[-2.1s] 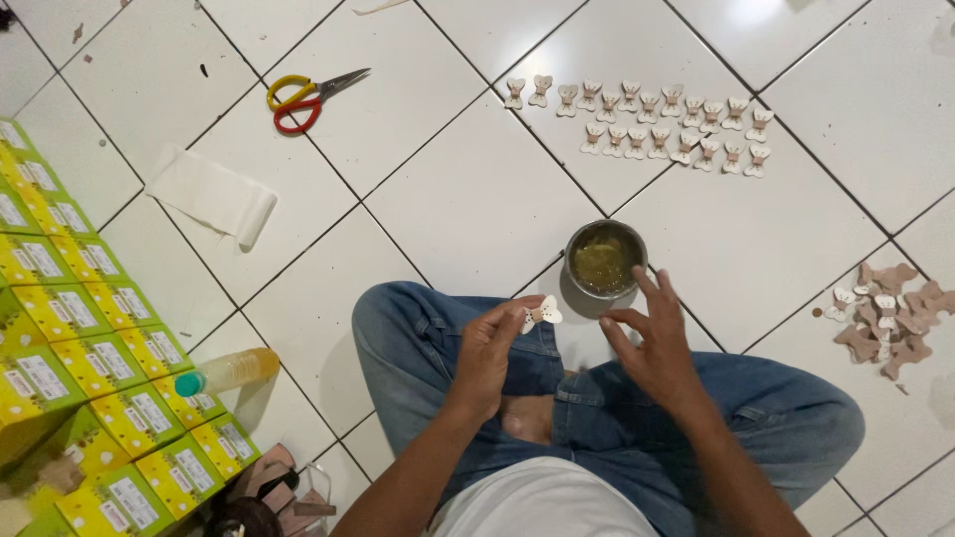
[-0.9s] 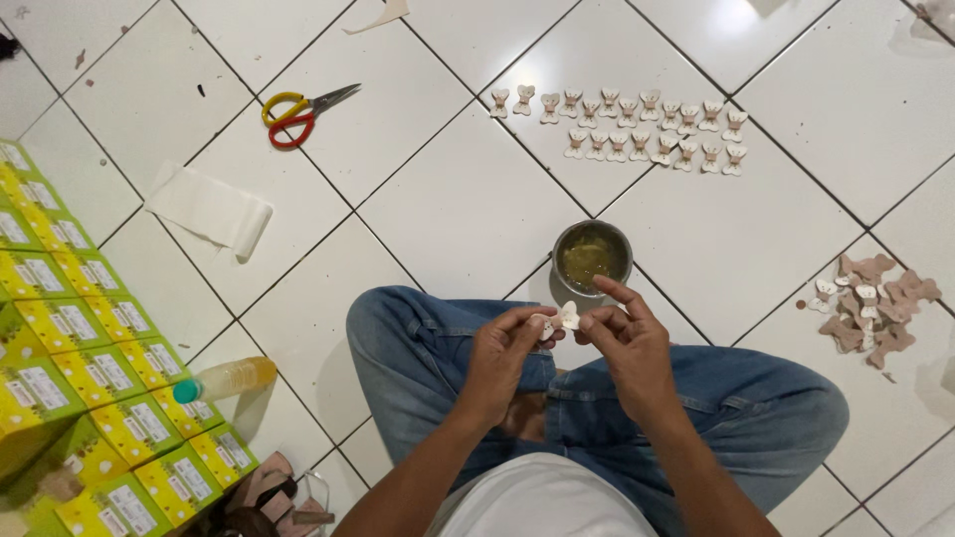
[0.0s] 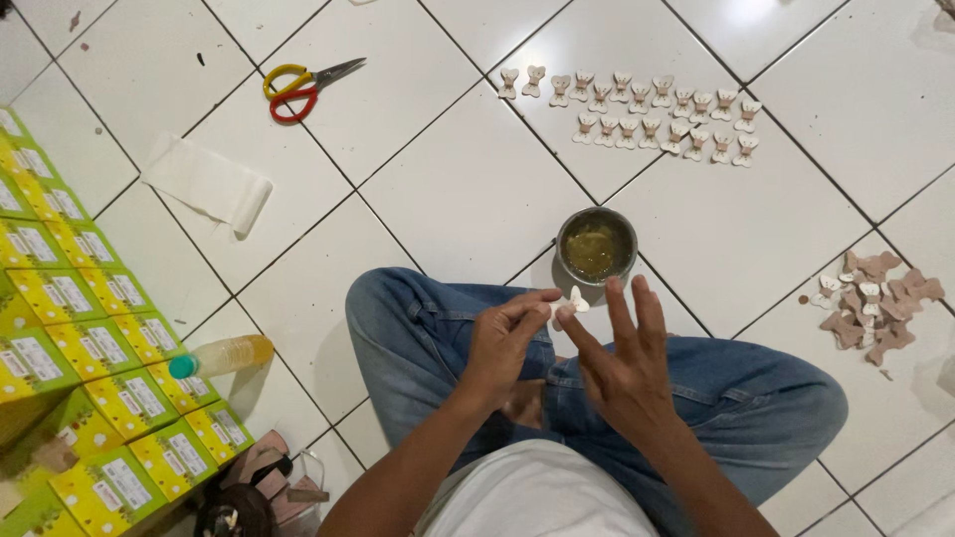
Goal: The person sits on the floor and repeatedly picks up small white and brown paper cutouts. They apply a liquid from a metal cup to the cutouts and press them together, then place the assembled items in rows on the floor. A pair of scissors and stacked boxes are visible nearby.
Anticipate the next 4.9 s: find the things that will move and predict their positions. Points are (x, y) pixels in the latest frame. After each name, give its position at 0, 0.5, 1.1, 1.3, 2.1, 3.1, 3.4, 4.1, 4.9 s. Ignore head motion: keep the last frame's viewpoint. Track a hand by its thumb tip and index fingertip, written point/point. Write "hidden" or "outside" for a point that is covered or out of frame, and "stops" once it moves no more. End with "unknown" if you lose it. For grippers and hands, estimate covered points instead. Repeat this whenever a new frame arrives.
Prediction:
white and brown bear cutout: (569, 307) (544, 298) (555, 297) (549, 303) (548, 167) (562, 126) stops
left hand: (545, 307)/(562, 308) (521, 300)/(538, 300) (534, 302)/(550, 302) (529, 302)/(544, 300) (536, 164)/(537, 168) (534, 156)/(534, 161) (467, 170)/(470, 177) (582, 323)/(574, 339) (519, 310)/(528, 305)
right hand: (586, 351)/(562, 320) (601, 295)/(609, 278) (579, 338)/(548, 310) (579, 349)/(551, 316) (703, 295)/(723, 269) (681, 309)/(699, 284) (674, 300)/(711, 273) (830, 376)/(882, 369) (584, 286)/(600, 254)

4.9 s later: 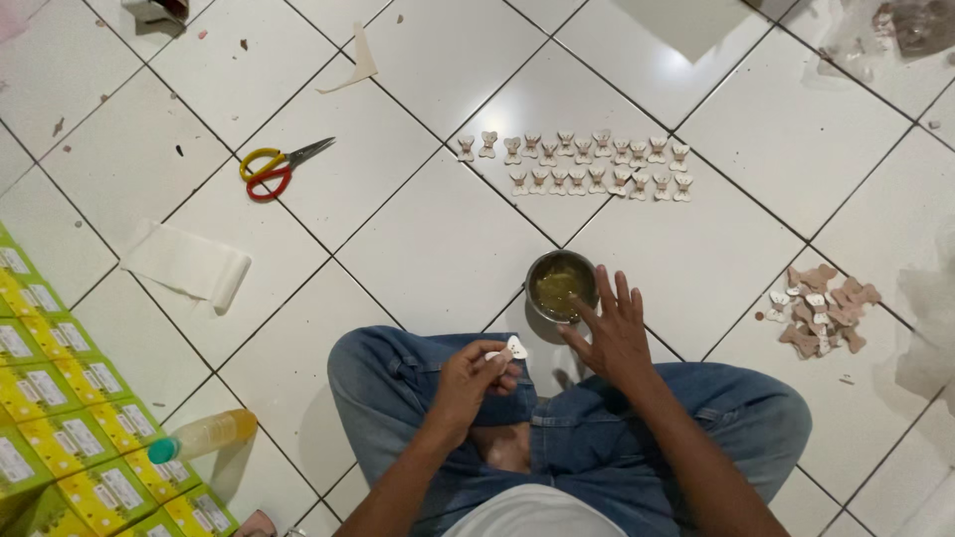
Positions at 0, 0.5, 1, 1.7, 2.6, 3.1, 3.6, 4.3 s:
white and brown bear cutout: (507, 351) (503, 344) (534, 348) (532, 350) (528, 365) (513, 351) (514, 345) (476, 339)
left hand: (502, 357)/(510, 351) (493, 349)/(509, 345) (520, 350)/(539, 349) (519, 351)/(535, 343) (518, 364)/(536, 355) (495, 351)/(515, 341) (501, 348)/(519, 340) (466, 342)/(478, 330)
right hand: (562, 327)/(573, 294) (575, 338)/(581, 324) (569, 371)/(556, 348) (571, 391)/(548, 368) (572, 385)/(546, 359) (578, 334)/(582, 320) (566, 371)/(551, 346) (552, 328)/(565, 296)

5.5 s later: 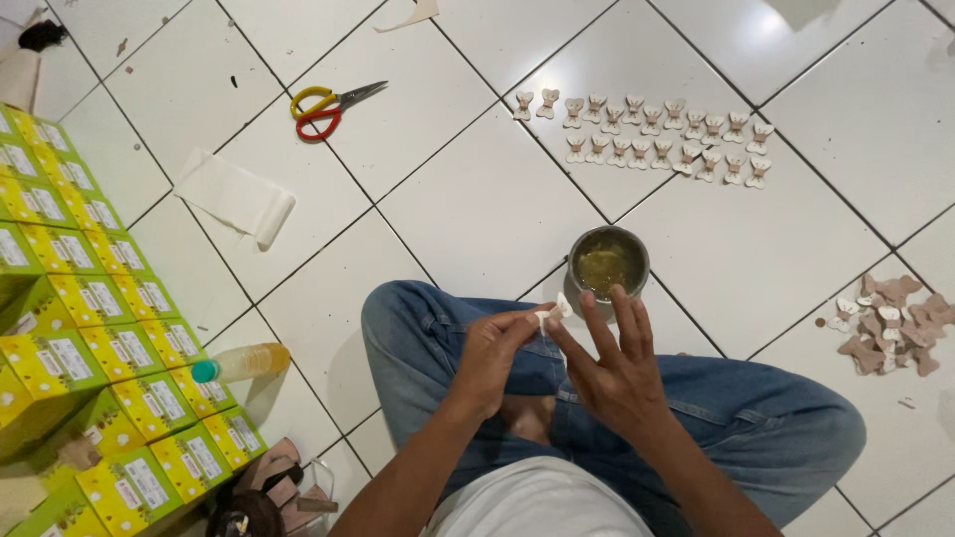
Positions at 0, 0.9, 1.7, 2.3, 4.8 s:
white and brown bear cutout: (552, 313) (538, 190) (549, 144) stops
left hand: (536, 315)/(554, 307) (536, 199)/(529, 199) (541, 174)/(535, 182) (531, 178)/(530, 185) (599, 330)/(600, 328)
right hand: (573, 350)/(550, 322) (694, 319)/(710, 292) (672, 338)/(687, 312) (665, 335)/(682, 307) unknown

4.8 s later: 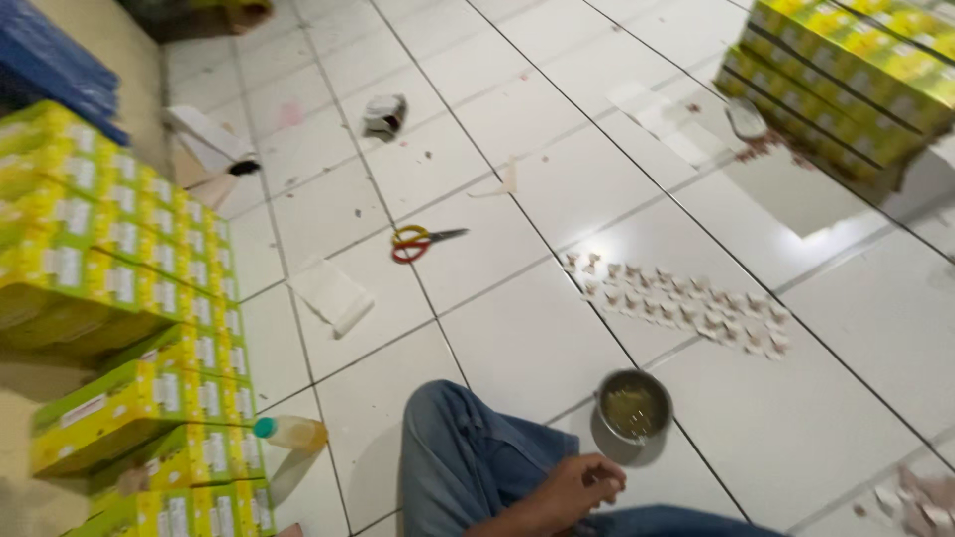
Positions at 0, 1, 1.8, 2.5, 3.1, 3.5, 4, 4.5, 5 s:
white and brown bear cutout: hidden (542, 456) (591, 470) (587, 478) (587, 476) (575, 464) (552, 451) (573, 464) (571, 459)
left hand: (623, 482)/(624, 481) (539, 457)/(551, 456) (576, 464)/(595, 467) (577, 471)/(597, 476) (574, 463)/(599, 470) (556, 450)/(581, 455) (538, 442)/(561, 443) (561, 450)/(586, 454) (555, 447)/(582, 451)

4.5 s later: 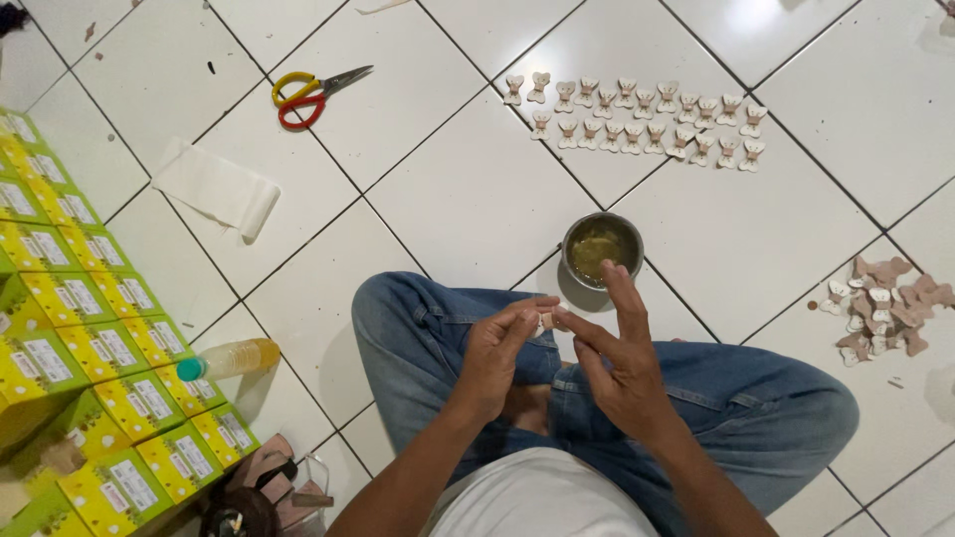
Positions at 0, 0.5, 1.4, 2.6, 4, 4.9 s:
white and brown bear cutout: (545, 321) (545, 316) (513, 297) (544, 304) (513, 125) (520, 120)
left hand: (531, 311)/(557, 306) (525, 309)/(552, 304) (501, 308)/(516, 302) (529, 299)/(543, 297) (508, 156)/(505, 160) (504, 162)/(503, 163)
right hand: (583, 344)/(559, 319) (583, 356)/(561, 329) (584, 285)/(603, 267) (577, 344)/(556, 312) (698, 319)/(706, 302) (691, 321)/(711, 298)

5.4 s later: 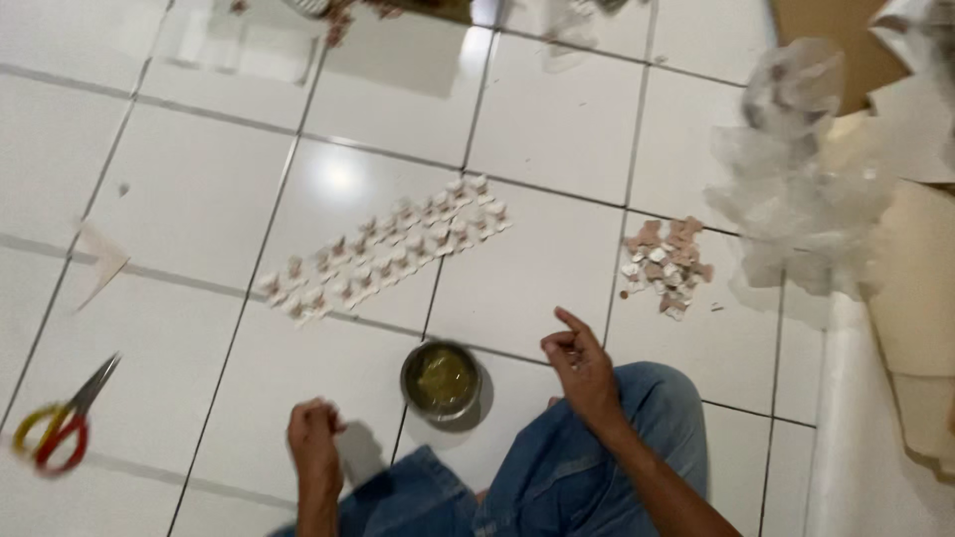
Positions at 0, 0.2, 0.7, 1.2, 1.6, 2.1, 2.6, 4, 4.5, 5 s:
left hand: (317, 393)/(325, 399) (371, 411)/(362, 407) (379, 492)/(389, 495) outside outside outside outside (409, 498)/(410, 490) unknown
right hand: (548, 348)/(556, 313) (542, 349)/(540, 320) (514, 287)/(511, 261) (457, 308)/(450, 279) (369, 519)/(315, 492) outside outside (713, 307)/(761, 264) (659, 266)/(715, 233) (714, 297)/(759, 283)

